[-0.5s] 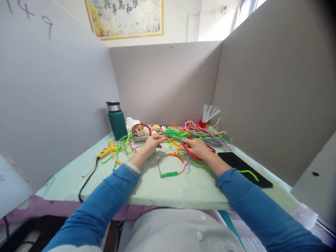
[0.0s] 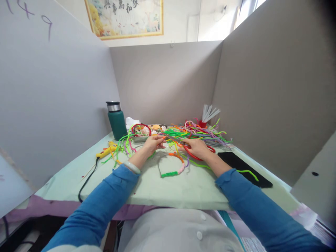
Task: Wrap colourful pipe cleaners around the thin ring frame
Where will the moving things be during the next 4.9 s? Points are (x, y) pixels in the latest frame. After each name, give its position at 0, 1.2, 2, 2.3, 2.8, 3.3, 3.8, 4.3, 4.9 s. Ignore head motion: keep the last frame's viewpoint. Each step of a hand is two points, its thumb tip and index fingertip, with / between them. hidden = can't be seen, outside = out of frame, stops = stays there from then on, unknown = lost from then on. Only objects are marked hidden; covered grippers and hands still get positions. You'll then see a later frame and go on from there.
purple pipe cleaner: (188, 160) (187, 160) (186, 161) (186, 161) (185, 161) (178, 158) (178, 158) (185, 159) (184, 161)
left hand: (165, 140)/(165, 139) (165, 139)/(163, 138) (165, 139)/(164, 139) (165, 139)/(163, 140) (165, 140)/(164, 140) (168, 138)/(169, 141) (170, 142)/(170, 146) (169, 145)/(169, 147) (165, 142)/(166, 143)

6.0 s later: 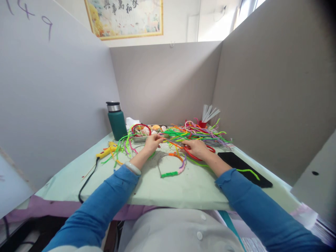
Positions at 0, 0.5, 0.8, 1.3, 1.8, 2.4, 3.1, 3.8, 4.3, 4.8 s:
red-handled scissors: (184, 147) (184, 147) (184, 148) (184, 146) (184, 146) (183, 146) (183, 147) (182, 148) (190, 143) (190, 144)
purple pipe cleaner: (185, 161) (185, 162) (185, 162) (185, 161) (185, 161) (185, 161) (185, 161) (180, 160) (187, 153) (190, 154)
left hand: (164, 140)/(164, 140) (165, 139)/(164, 139) (165, 139)/(163, 139) (165, 139)/(165, 140) (165, 139)/(164, 141) (167, 140)/(165, 141) (166, 140)/(165, 142) (169, 140)/(166, 144) (170, 145)/(170, 149) (170, 145)/(169, 146)
right hand: (181, 149)/(182, 145) (181, 150)/(182, 145) (181, 151)/(182, 146) (182, 148)/(183, 146) (181, 148)/(183, 145) (181, 148)/(183, 146) (180, 148)/(183, 146) (176, 149)/(179, 151) (183, 141)/(187, 145) (186, 141)/(188, 143)

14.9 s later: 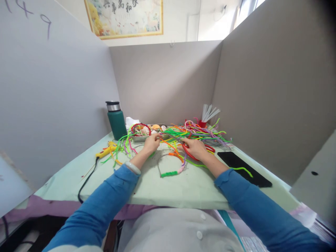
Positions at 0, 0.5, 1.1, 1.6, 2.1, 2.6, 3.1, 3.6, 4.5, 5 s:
left hand: (160, 141)/(163, 138) (161, 144)/(161, 146) (162, 143)/(161, 143) stops

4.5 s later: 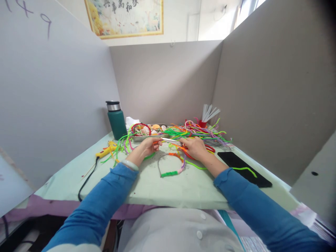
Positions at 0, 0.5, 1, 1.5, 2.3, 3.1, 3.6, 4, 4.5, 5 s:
purple pipe cleaner: (185, 161) (185, 161) (185, 162) (184, 163) (184, 163) (184, 162) (184, 162) (184, 162) (184, 163) (195, 163)
right hand: (179, 148)/(181, 143) (180, 147)/(182, 143) (178, 149)/(182, 145) (176, 151)/(180, 147) (176, 151)/(180, 146) (178, 149)/(182, 145) (178, 149)/(181, 145) (177, 149)/(181, 145) (177, 150)/(182, 146) (186, 151)/(187, 141)

